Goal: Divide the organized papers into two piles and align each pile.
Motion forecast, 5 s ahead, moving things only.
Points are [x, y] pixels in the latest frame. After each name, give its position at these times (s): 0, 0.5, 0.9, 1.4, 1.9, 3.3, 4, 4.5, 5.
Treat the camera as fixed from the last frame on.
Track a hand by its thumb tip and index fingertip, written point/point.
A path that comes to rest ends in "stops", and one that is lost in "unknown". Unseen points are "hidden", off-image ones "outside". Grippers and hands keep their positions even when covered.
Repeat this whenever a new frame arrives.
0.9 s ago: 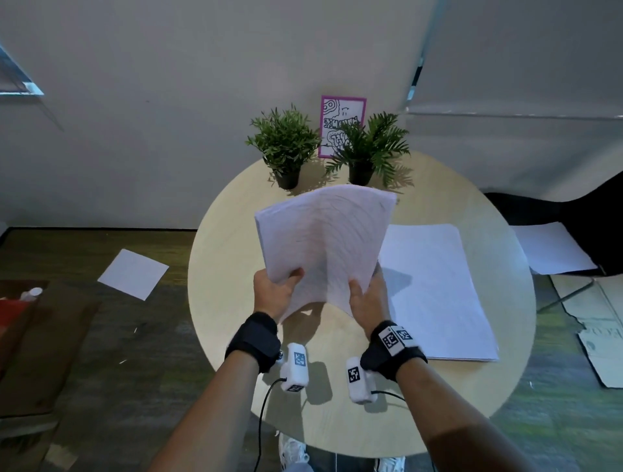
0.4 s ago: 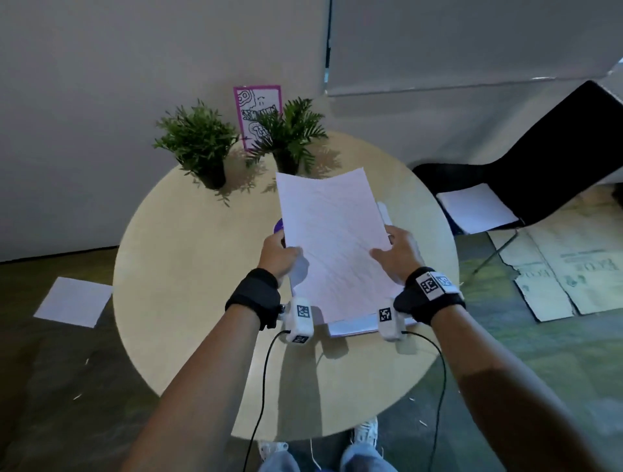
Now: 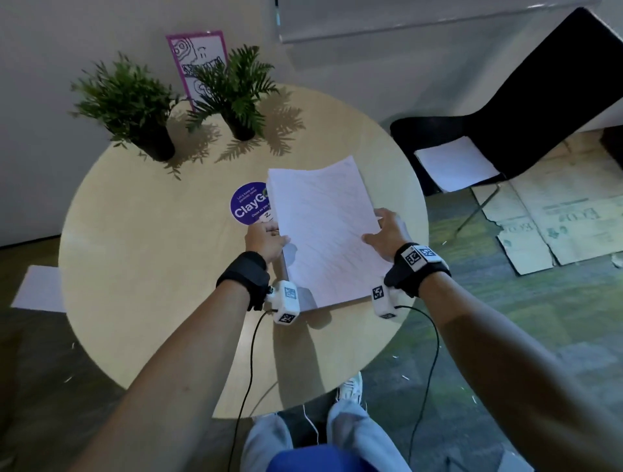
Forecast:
stack of white papers with pencil scribbles: [324, 234] [319, 233] [320, 234] [322, 233] [318, 230] [322, 229] [322, 228] [266, 205] [225, 212]
left hand: [289, 241]/[288, 231] [286, 239]/[284, 230] [287, 243]/[278, 245] [288, 244]/[282, 236] [302, 236]/[283, 234] [303, 230]/[282, 222] [302, 239]/[296, 227] [246, 231]/[227, 201] [188, 224]/[154, 199]
right hand: [365, 237]/[378, 213] [358, 236]/[370, 212] [359, 238]/[370, 213] [360, 242]/[369, 237] [351, 236]/[365, 231] [351, 239]/[367, 227] [343, 230]/[364, 222] [303, 211]/[312, 188] [274, 213]/[282, 187]

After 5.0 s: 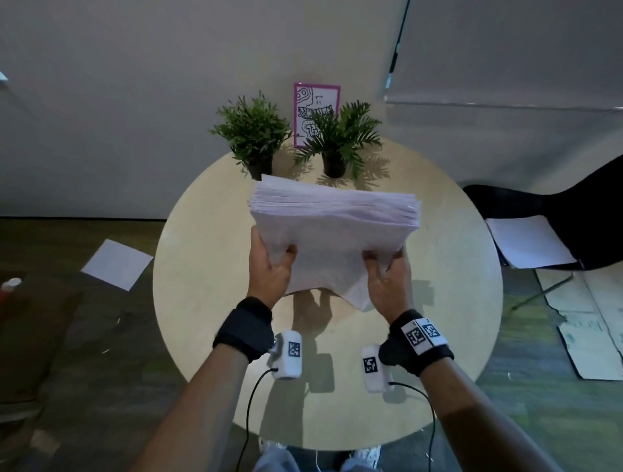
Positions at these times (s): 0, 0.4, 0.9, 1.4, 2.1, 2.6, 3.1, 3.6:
stack of white papers with pencil scribbles: [331, 243] [329, 243] [329, 241] [328, 233] [370, 265] [390, 245] stops
left hand: [295, 246]/[276, 218] [296, 238]/[275, 212] [287, 239]/[277, 221] [289, 240]/[285, 226] [343, 247]/[339, 238] [364, 231]/[359, 227] [361, 257]/[340, 237] [376, 251]/[362, 227]
right hand: [369, 254]/[382, 232] [363, 247]/[381, 227] [367, 245]/[378, 230] [359, 251]/[369, 237] [396, 255]/[405, 255] [421, 265]/[433, 258] [425, 268]/[434, 260] [397, 249]/[415, 220]

